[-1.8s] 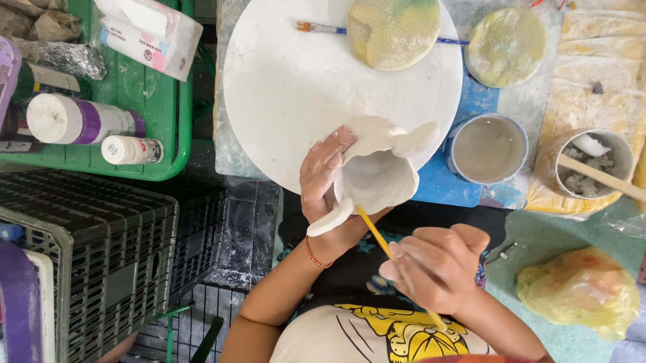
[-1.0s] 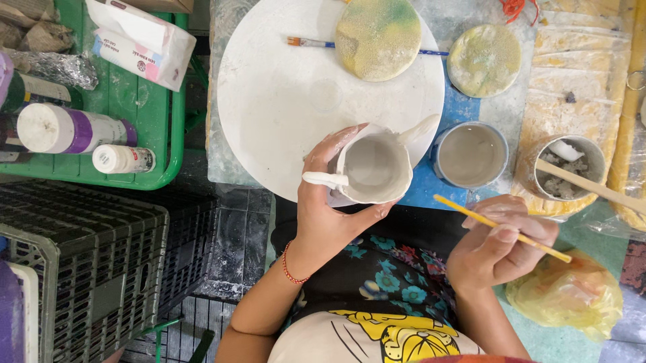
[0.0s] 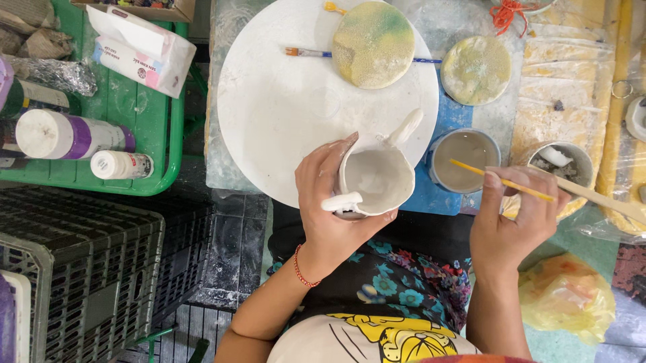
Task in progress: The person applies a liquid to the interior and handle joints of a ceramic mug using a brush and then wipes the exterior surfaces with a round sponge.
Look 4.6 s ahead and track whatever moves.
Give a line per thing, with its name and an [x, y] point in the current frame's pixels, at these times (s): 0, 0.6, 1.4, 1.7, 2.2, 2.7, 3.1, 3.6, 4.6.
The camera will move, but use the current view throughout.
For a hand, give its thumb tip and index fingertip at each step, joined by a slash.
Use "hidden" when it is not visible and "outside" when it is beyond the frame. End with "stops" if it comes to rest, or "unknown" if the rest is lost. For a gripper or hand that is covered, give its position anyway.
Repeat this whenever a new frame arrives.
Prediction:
white clay mug with ears: [374, 178] [382, 185] [393, 180] [393, 179] [392, 178] [393, 176] [393, 176] [392, 176] [415, 179]
yellow paintbrush: [502, 180] [500, 180] [479, 188] [474, 166] [485, 160] [493, 158] [488, 169] [531, 190] [512, 190]
left hand: [396, 202]/[350, 144] [389, 204]/[367, 152] [399, 210]/[379, 153] [398, 213]/[377, 154] [398, 212]/[376, 152] [400, 212]/[374, 152] [398, 211]/[374, 150] [395, 211]/[374, 151] [413, 212]/[408, 155]
right hand: [489, 172]/[492, 179] [478, 175]/[483, 176] [479, 183]/[490, 182] [468, 160]/[479, 163] [474, 152]/[485, 157] [482, 152]/[496, 152] [476, 158]/[488, 163] [522, 174]/[532, 176] [502, 177]/[516, 182]

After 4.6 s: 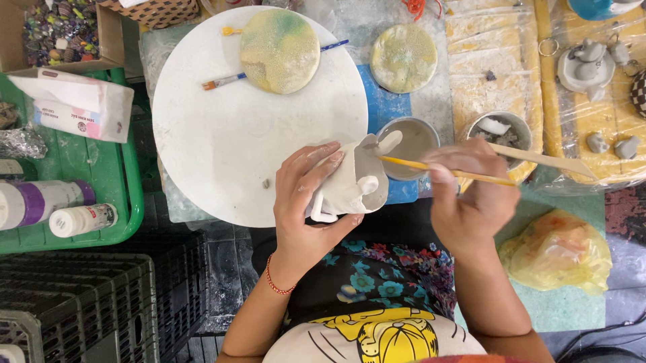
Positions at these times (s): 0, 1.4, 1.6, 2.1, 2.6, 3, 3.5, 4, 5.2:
white clay mug with ears: [350, 178] [349, 171] [326, 163] [309, 159] [313, 155] stops
yellow paintbrush: [447, 170] [490, 180] [480, 170] [445, 168] [481, 170] [502, 193] [417, 271] [425, 261] [431, 234]
small gray clay bit: [266, 184] [266, 184] hidden hidden hidden hidden [331, 257] [342, 257] hidden
left hand: [365, 209]/[338, 157] [363, 203]/[328, 149] [353, 188]/[308, 142] [341, 180]/[274, 143] [273, 217]/[234, 183] [272, 194]/[264, 182] [329, 259]/[327, 249] [344, 261]/[339, 248] [288, 222]/[280, 209]
right hand: [436, 160]/[449, 162] [485, 174]/[492, 169] [476, 165]/[478, 169] [427, 164]/[435, 162] [480, 164]/[486, 170] [504, 194]/[509, 185] [421, 277]/[436, 254] [429, 257]/[440, 243] [436, 237]/[446, 222]

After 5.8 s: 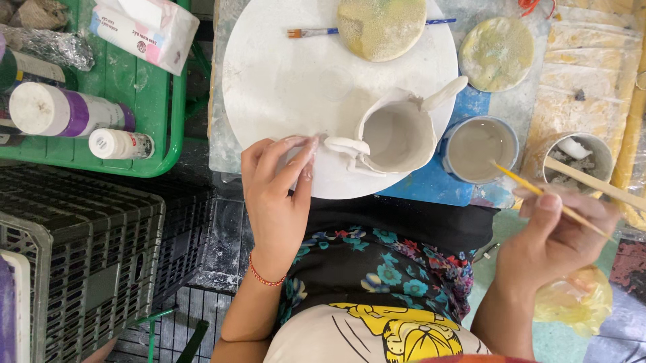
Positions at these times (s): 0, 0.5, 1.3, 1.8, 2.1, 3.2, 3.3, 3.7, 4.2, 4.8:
white clay mug with ears: [394, 133] [394, 133] [399, 147] [402, 173] [402, 177] [407, 186] stops
yellow paintbrush: [551, 200] [516, 181] [558, 221] [545, 221] [534, 195] [561, 193] [561, 204] [544, 205] [552, 209] [497, 263]
left hand: [311, 163]/[315, 141] [363, 181]/[348, 125] [412, 192]/[384, 115] [417, 211]/[395, 127] [421, 213]/[404, 143] [424, 223]/[413, 160] [424, 224]/[412, 161] [422, 227]/[409, 164] [423, 230]/[410, 169] [421, 226]/[401, 160]
right hand: [552, 197]/[562, 203] [508, 174]/[512, 181] [568, 222]/[566, 220] [551, 221]/[548, 210] [529, 188]/[531, 185] [555, 175]/[559, 186] [559, 190]/[566, 187] [536, 196]/[545, 194] [554, 203]/[562, 191] [459, 246]/[480, 241]

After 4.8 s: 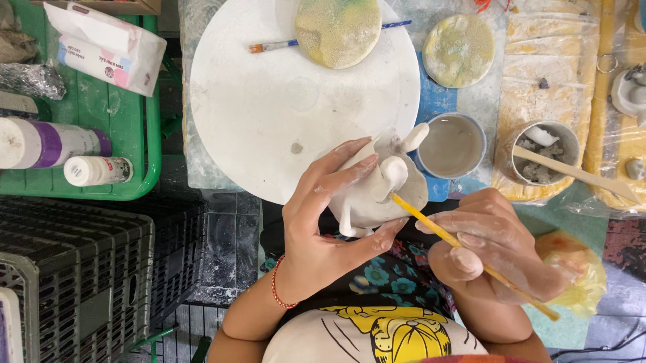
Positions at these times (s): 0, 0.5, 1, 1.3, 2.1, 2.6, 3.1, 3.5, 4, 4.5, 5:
white clay mug with ears: [378, 188] [378, 186] [375, 183] [375, 181] [373, 184] [370, 183] [368, 182] [364, 180] [361, 179] [363, 178] [356, 176]
yellow paintbrush: [474, 257] [457, 257] [469, 256] [471, 242] [479, 249] [442, 246] [459, 248] [432, 244] [432, 250] [427, 242] [422, 247]
right hand: [438, 243]/[457, 237] [430, 242]/[438, 240] [449, 242]/[458, 234] [456, 224]/[460, 222] [473, 238]/[483, 236] [425, 236]/[443, 232] [449, 239]/[450, 237] [418, 236]/[439, 232] [418, 247]/[445, 243] [418, 238]/[443, 242] [409, 244]/[435, 248]

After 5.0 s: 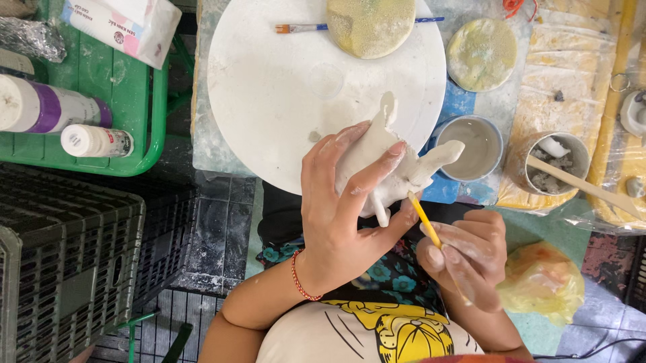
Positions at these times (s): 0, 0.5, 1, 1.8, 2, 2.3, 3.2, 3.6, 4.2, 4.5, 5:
white clay mug with ears: [384, 169] [385, 169] [382, 171] [377, 174] [377, 174] [376, 175] [370, 173] [370, 173] [370, 171] [372, 169] [374, 174]
yellow paintbrush: [439, 247] [433, 234] [433, 247] [428, 239] [434, 246] [429, 240] [421, 238] [424, 244] [423, 238] [429, 234] [469, 222]
left hand: [410, 204]/[396, 152] [415, 199]/[396, 148] [413, 200]/[396, 150] [411, 197]/[387, 157] [413, 198]/[365, 154] [416, 198]/[364, 160] [411, 192]/[362, 168] [408, 190]/[361, 165] [408, 190]/[360, 164] [407, 189]/[358, 159] [410, 194]/[362, 164]
right hand: [425, 243]/[453, 249] [420, 227]/[439, 237] [417, 242]/[434, 246] [412, 232]/[437, 245] [416, 237]/[435, 244] [413, 232]/[432, 242] [408, 232]/[430, 248] [412, 235]/[433, 256] [406, 236]/[433, 248] [414, 229]/[433, 237] [486, 224]/[493, 214]

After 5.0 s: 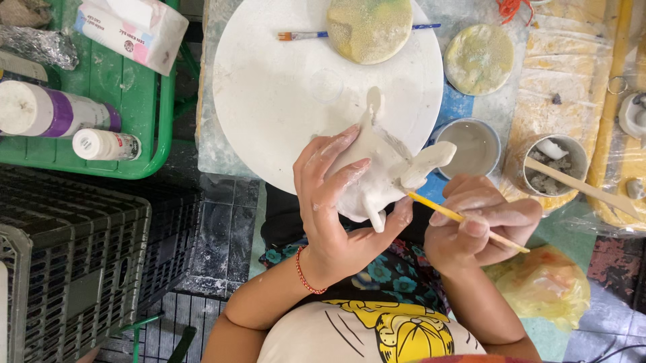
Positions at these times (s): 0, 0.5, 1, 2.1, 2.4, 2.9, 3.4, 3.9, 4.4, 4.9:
white clay mug with ears: [371, 173] [372, 177] [375, 178] [379, 175] [382, 176] [382, 178] [379, 176] [382, 173] [392, 172] [404, 184]
yellow paintbrush: [465, 221] [480, 228] [475, 229] [476, 235] [465, 222] [470, 226] [467, 232] [480, 224] [490, 176] [490, 230]
left hand: [407, 194]/[359, 163] [407, 197]/[358, 166] [407, 197]/[363, 166] [408, 195]/[363, 156] [411, 201]/[366, 157] [411, 202]/[366, 162] [406, 195]/[364, 159] [409, 192]/[368, 155] [414, 187]/[389, 150] [421, 205]/[399, 157]
right hand: [481, 222]/[489, 213] [494, 225]/[504, 216] [486, 226]/[500, 219] [487, 236]/[503, 224] [463, 219]/[472, 215] [469, 221]/[481, 217] [475, 231]/[499, 232] [485, 223]/[505, 222] [474, 166]/[485, 172] [493, 227]/[508, 224]

